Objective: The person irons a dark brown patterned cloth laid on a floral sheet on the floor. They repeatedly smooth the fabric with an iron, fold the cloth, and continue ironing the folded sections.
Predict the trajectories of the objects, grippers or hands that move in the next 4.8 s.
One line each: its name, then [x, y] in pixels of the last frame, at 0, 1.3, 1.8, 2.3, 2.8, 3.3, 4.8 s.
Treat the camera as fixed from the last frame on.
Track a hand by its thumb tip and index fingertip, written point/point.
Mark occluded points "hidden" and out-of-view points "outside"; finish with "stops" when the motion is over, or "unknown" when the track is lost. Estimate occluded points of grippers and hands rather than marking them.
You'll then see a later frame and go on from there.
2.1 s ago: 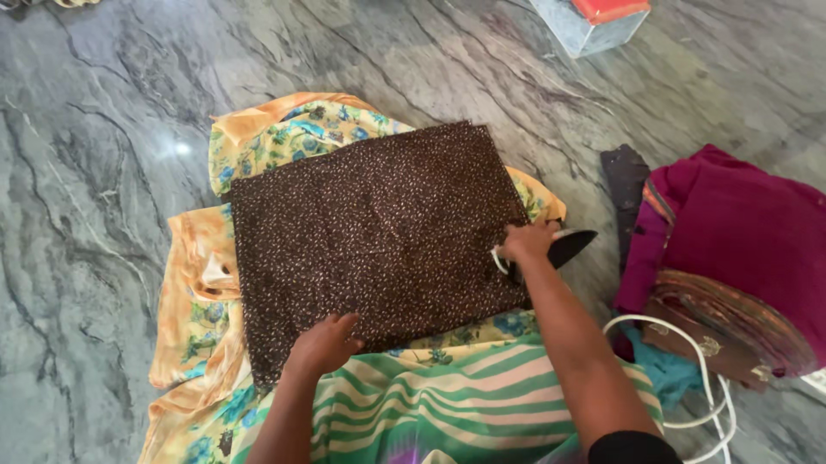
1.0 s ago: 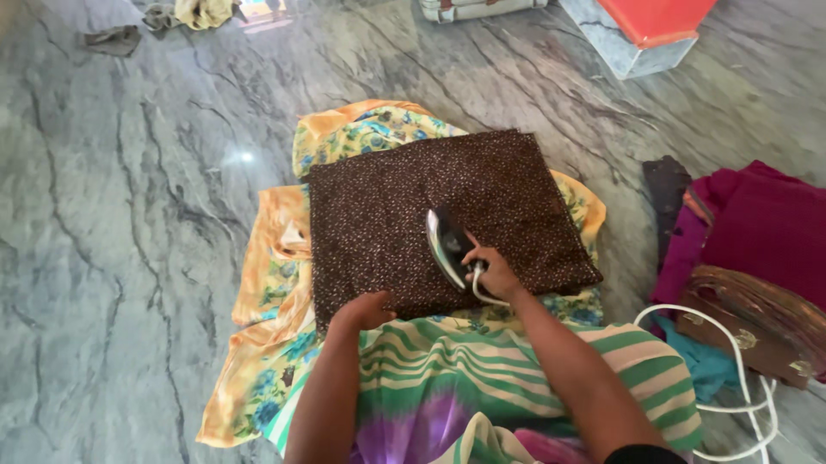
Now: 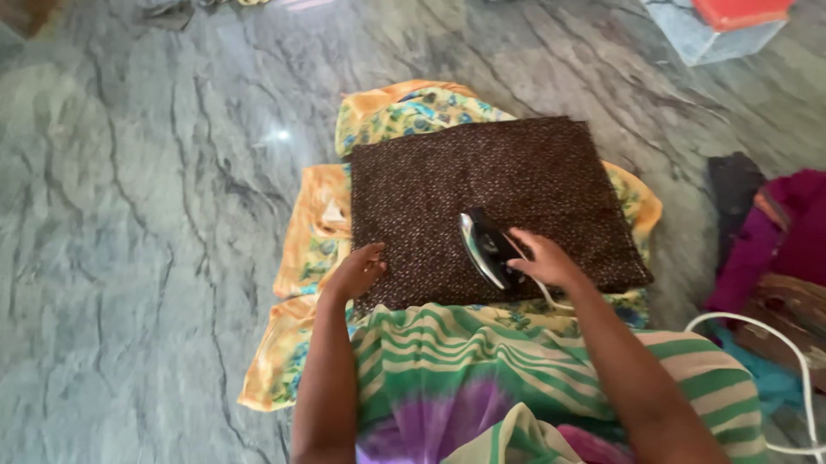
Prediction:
black and chrome iron with white cord: [489, 250] [367, 259] [364, 202] [371, 180] [421, 252] [561, 233] [503, 223]
left hand: [381, 270]/[379, 250] [373, 307]/[368, 308] [373, 280]/[368, 290] [373, 282]/[370, 273] [383, 292]/[368, 268] [389, 305]/[369, 271] [381, 306]/[366, 275]
right hand: [505, 260]/[509, 226] [386, 294]/[376, 272] [371, 233]/[369, 207] [378, 205]/[374, 187] [430, 289]/[426, 258] [551, 264]/[568, 237] [510, 252]/[503, 241]

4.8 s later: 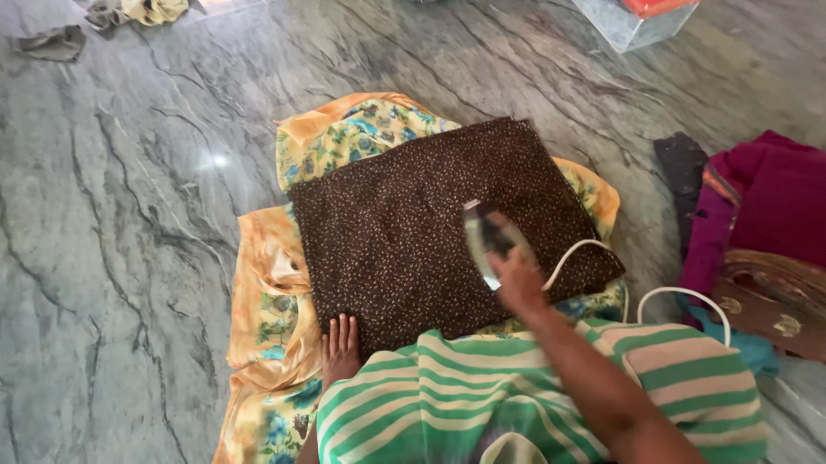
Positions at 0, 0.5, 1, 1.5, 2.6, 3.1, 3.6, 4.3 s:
black and chrome iron with white cord: [490, 244] [380, 270] [452, 193] [514, 181] [475, 173] [537, 152] [546, 239] [565, 231]
left hand: [371, 347]/[350, 315] [368, 342]/[349, 312] [388, 286]/[356, 238] [386, 293]/[353, 240] [386, 292]/[352, 240] [383, 296]/[350, 244] [495, 292]/[485, 251] [542, 298]/[534, 271]
right hand: [500, 271]/[491, 260] [395, 280]/[394, 273] [467, 221]/[456, 196] [510, 205]/[513, 184] [482, 203]/[476, 176] [540, 176]/[538, 149] [574, 268]/[554, 242] [664, 347]/[666, 299]

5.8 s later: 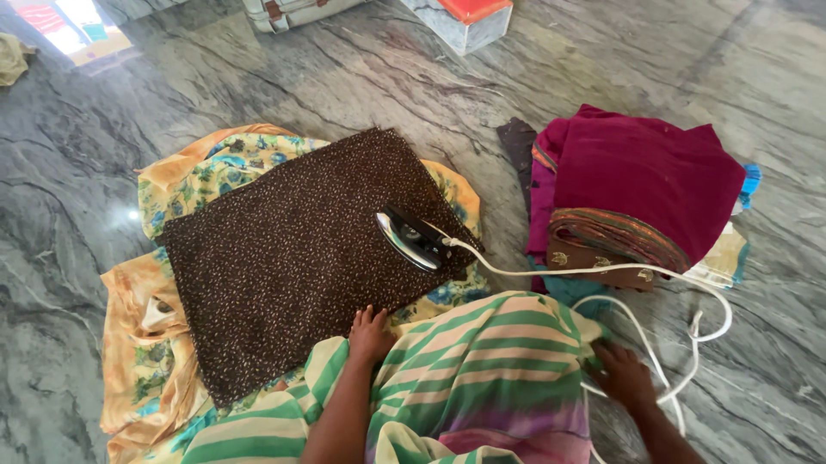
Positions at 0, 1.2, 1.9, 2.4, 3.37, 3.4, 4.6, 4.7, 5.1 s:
black and chrome iron with white cord: [413, 240] [413, 240] [413, 240] [397, 225] [407, 227] [411, 235] [383, 212] [370, 238] [337, 276]
left hand: [393, 336]/[383, 309] [399, 338]/[401, 327] [385, 302]/[378, 289] [410, 287]/[407, 262] [409, 297]/[405, 272] [409, 297]/[405, 272] [412, 307]/[405, 284] [408, 313]/[393, 293] [259, 356]/[263, 333]
right hand: [577, 368]/[587, 335] [557, 365]/[560, 347] [456, 253]/[452, 223] [418, 257]/[400, 225] [418, 255]/[411, 237] [425, 269]/[417, 248] [393, 241]/[390, 227] [387, 264]/[377, 248] [337, 314]/[331, 286]

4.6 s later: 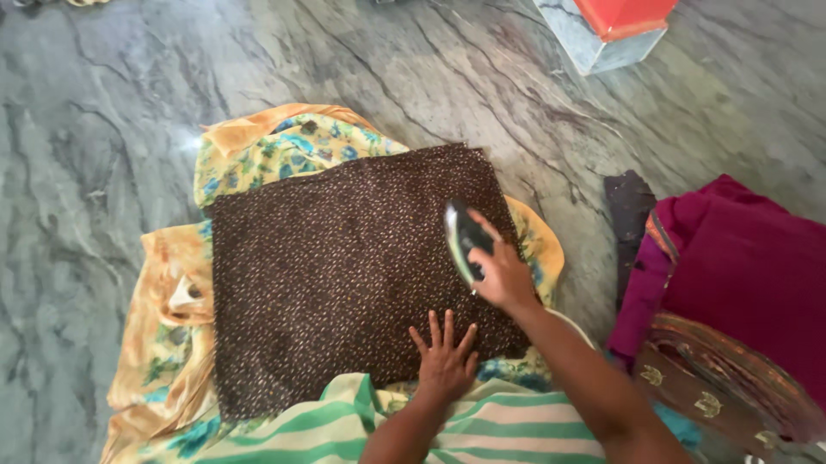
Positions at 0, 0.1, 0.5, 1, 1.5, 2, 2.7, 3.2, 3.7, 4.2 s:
black and chrome iron with white cord: [471, 242] [448, 268] [402, 304] [353, 330] [468, 305] [274, 351] [264, 247] [356, 234] [418, 211] [302, 235]
left hand: [475, 356]/[472, 326] [468, 362]/[456, 331] [299, 359]/[307, 333] [281, 390]/[273, 354] [283, 389]/[263, 361] [271, 375]/[263, 373] [266, 355]/[260, 334] [267, 350]/[251, 319] stops
right hand: [473, 278]/[476, 263] [460, 303]/[454, 283] [393, 347]/[392, 313] [356, 382]/[355, 355] [449, 338]/[465, 315] [303, 381]/[284, 359] [276, 278]/[267, 246] [361, 272]/[359, 237] [414, 243]/[421, 214] [317, 265]/[309, 242]

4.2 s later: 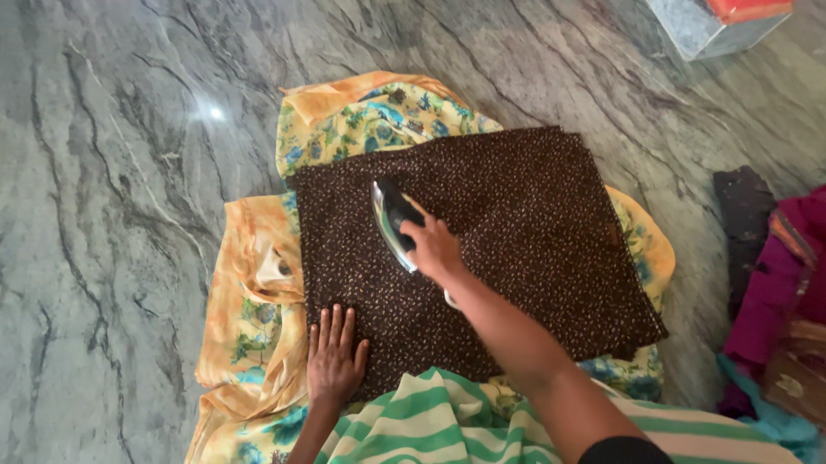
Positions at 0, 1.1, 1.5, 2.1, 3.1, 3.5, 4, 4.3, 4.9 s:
black and chrome iron with white cord: [399, 224] [540, 248] [493, 299] [571, 276] [576, 276] [558, 300] [550, 308] [631, 299] [496, 331]
left hand: [364, 342]/[348, 309] [368, 358]/[351, 316] [460, 363]/[438, 318] [536, 351]/[535, 339] [469, 355]/[441, 313] [477, 363]/[445, 313] stops
right hand: [413, 256]/[405, 232] [537, 278]/[542, 248] [503, 340]/[496, 307] [576, 312]/[607, 279] [571, 312]/[580, 261] [560, 337]/[549, 300] [557, 335]/[544, 309] [620, 324]/[627, 294] [513, 361]/[492, 333]

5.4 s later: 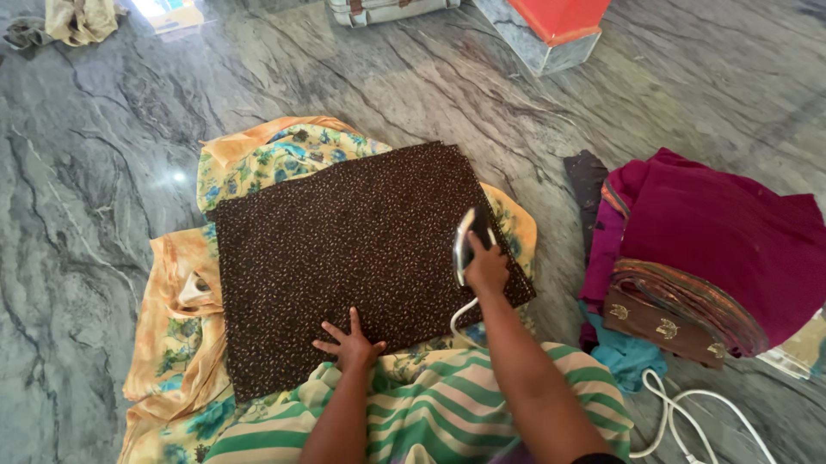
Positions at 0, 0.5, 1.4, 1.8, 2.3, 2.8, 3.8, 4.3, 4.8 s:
black and chrome iron with white cord: [475, 246] [387, 293] [414, 282] [290, 330] [367, 250] [378, 265] [408, 219] [490, 238] [388, 314]
left hand: [386, 343]/[352, 308] [387, 346]/[352, 310] [304, 364]/[304, 325] [296, 352]/[275, 327] [292, 356]/[269, 331] [293, 358]/[270, 333] [289, 362]/[267, 336] [296, 352]/[274, 325] [393, 354]/[372, 317]
right hand: [470, 268]/[469, 235] [402, 324]/[384, 292] [418, 313]/[416, 272] [318, 348]/[296, 334] [378, 273]/[372, 249] [381, 293]/[377, 262] [417, 238]/[411, 213] [489, 261]/[492, 232] [403, 338]/[391, 312]

